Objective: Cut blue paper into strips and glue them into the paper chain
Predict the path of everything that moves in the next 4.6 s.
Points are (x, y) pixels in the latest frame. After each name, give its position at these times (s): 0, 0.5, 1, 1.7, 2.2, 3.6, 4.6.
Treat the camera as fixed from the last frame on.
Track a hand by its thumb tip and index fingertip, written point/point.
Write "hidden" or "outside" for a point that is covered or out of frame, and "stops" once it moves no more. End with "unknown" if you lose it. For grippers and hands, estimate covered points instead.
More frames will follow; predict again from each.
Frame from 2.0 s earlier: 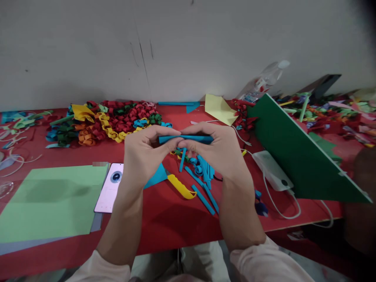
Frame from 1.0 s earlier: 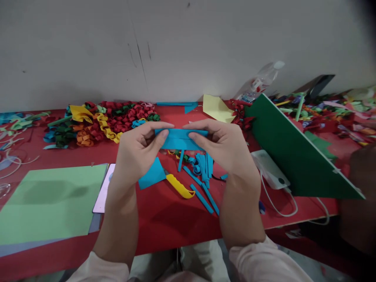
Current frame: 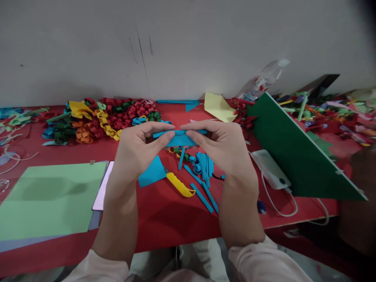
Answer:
folded blue paper strip: (180, 138) (180, 138) (179, 141) (182, 133) (183, 134) (180, 136) (176, 120)
left hand: (176, 133)/(173, 129) (176, 134)/(175, 132) (174, 131)/(176, 132) (178, 140)/(178, 133) (175, 130)/(177, 127) (175, 132)/(173, 125) (151, 117)/(153, 115)
right hand: (187, 132)/(181, 127) (182, 133)/(178, 132) (186, 134)/(179, 135) (189, 140)/(183, 126) (190, 136)/(186, 127) (184, 139)/(182, 139) (199, 128)/(197, 122)

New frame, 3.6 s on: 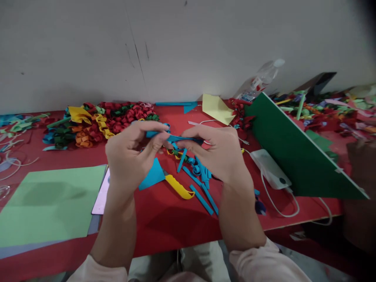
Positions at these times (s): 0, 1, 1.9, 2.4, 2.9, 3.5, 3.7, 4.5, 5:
folded blue paper strip: (175, 139) (169, 124) (180, 157) (174, 227) (174, 225) (171, 220) (177, 223) (166, 239) (166, 224)
dark blue glue gun: (260, 204) (260, 204) (260, 204) (260, 204) (260, 204) (254, 208) (233, 232) (234, 242) (222, 245)
left hand: (170, 135)/(168, 128) (144, 122)/(148, 119) (173, 160)/(175, 152) (166, 239)/(171, 230) (162, 239)/(167, 232) (163, 230)/(165, 226) (164, 234)/(169, 228) (162, 235)/(163, 219) (163, 239)/(167, 225)
right hand: (179, 141)/(178, 142) (193, 131)/(191, 125) (191, 158)/(182, 149) (181, 224)/(175, 220) (193, 235)/(187, 221) (243, 213)/(241, 207) (228, 238)/(226, 226) (227, 248)/(225, 237) (216, 252)/(213, 241)

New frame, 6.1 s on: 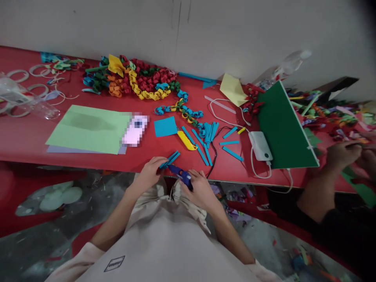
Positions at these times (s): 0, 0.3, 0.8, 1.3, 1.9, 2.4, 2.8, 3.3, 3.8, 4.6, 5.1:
folded blue paper strip: (170, 160) (170, 160) (170, 160) (170, 161) (176, 158) (176, 162) (173, 161) (171, 162) (181, 162) (174, 161) (172, 160)
dark blue glue gun: (182, 175) (180, 175) (186, 172) (191, 167) (236, 158) (233, 159) stops
left hand: (162, 169)/(169, 161) (161, 170)/(170, 162) (160, 170)/(170, 161) (160, 169)/(169, 161) (165, 168)/(176, 160) (169, 171)/(174, 158) (163, 167)/(170, 160) (164, 176)/(171, 166) (175, 175)/(181, 163) (169, 171)/(173, 164) (164, 174)/(165, 161)
right hand: (181, 180)/(183, 181) (180, 181)/(182, 182) (183, 177)/(185, 180) (189, 172)/(191, 178) (231, 162)/(241, 162) (186, 163)/(180, 155) (186, 161)/(180, 157) (178, 171)/(172, 161) (187, 168)/(182, 159) (180, 161)/(177, 159) (186, 168)/(182, 159)

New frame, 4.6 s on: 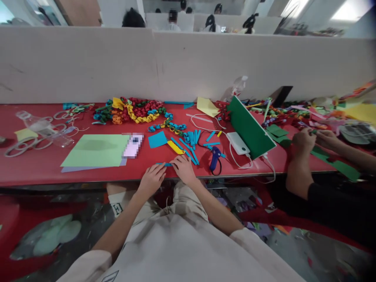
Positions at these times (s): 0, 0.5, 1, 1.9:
left hand: (164, 173)/(167, 167) (159, 176)/(160, 166) (161, 176)/(163, 168) (157, 178)/(160, 169)
right hand: (172, 164)/(170, 163) (177, 168)/(174, 163) stops

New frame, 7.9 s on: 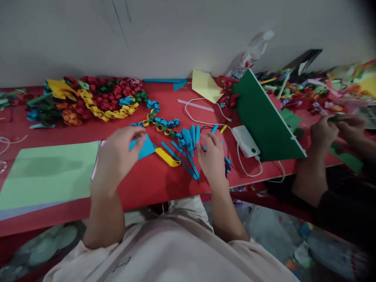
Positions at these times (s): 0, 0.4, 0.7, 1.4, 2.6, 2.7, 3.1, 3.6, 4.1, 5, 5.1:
blue paper square: (144, 146) (141, 156) (150, 189) (156, 182) (154, 185) (155, 185) (158, 178) (155, 174) (156, 175) (159, 178) (159, 178)
left hand: (146, 139)/(146, 129) (145, 160)/(145, 148) (152, 203)/(152, 187) (150, 177)/(149, 172) (149, 179)/(146, 168) (151, 178)/(147, 167) (154, 171)/(154, 166) (151, 167)/(151, 162) (154, 170)/(155, 167) (153, 188)/(156, 177) (153, 184)/(155, 179)
right hand: (198, 142)/(198, 136) (187, 173)/(180, 169) (170, 187)/(163, 182) (161, 180)/(166, 181) (162, 177)/(157, 172) (164, 177)/(160, 171) (168, 168)/(166, 166) (162, 169)/(155, 166) (160, 167)/(157, 165) (162, 169)/(162, 170) (161, 170)/(161, 171)

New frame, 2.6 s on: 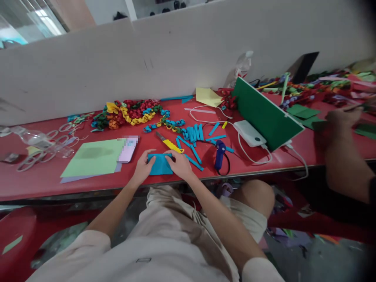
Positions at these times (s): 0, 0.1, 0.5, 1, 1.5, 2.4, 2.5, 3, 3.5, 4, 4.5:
blue paper square: (160, 164) (160, 163) (164, 158) (161, 154) (162, 157) (164, 155) (163, 155) (163, 151) (162, 152) stops
left hand: (156, 156)/(155, 152) (157, 155)/(156, 151) (160, 150)/(162, 150) (158, 148)/(159, 147) (160, 151)/(162, 151) (158, 162)/(161, 153) (158, 158)/(160, 155) (158, 151)/(158, 147) stops
right hand: (166, 156)/(163, 154) (168, 155)/(165, 153) (171, 149)/(170, 150) (166, 149)/(162, 147) (165, 149)/(164, 149) (166, 147)/(167, 151) (165, 148)/(166, 151) (165, 144)/(163, 150) (165, 152)/(164, 149) (166, 153)/(162, 152) (164, 152)/(162, 154)

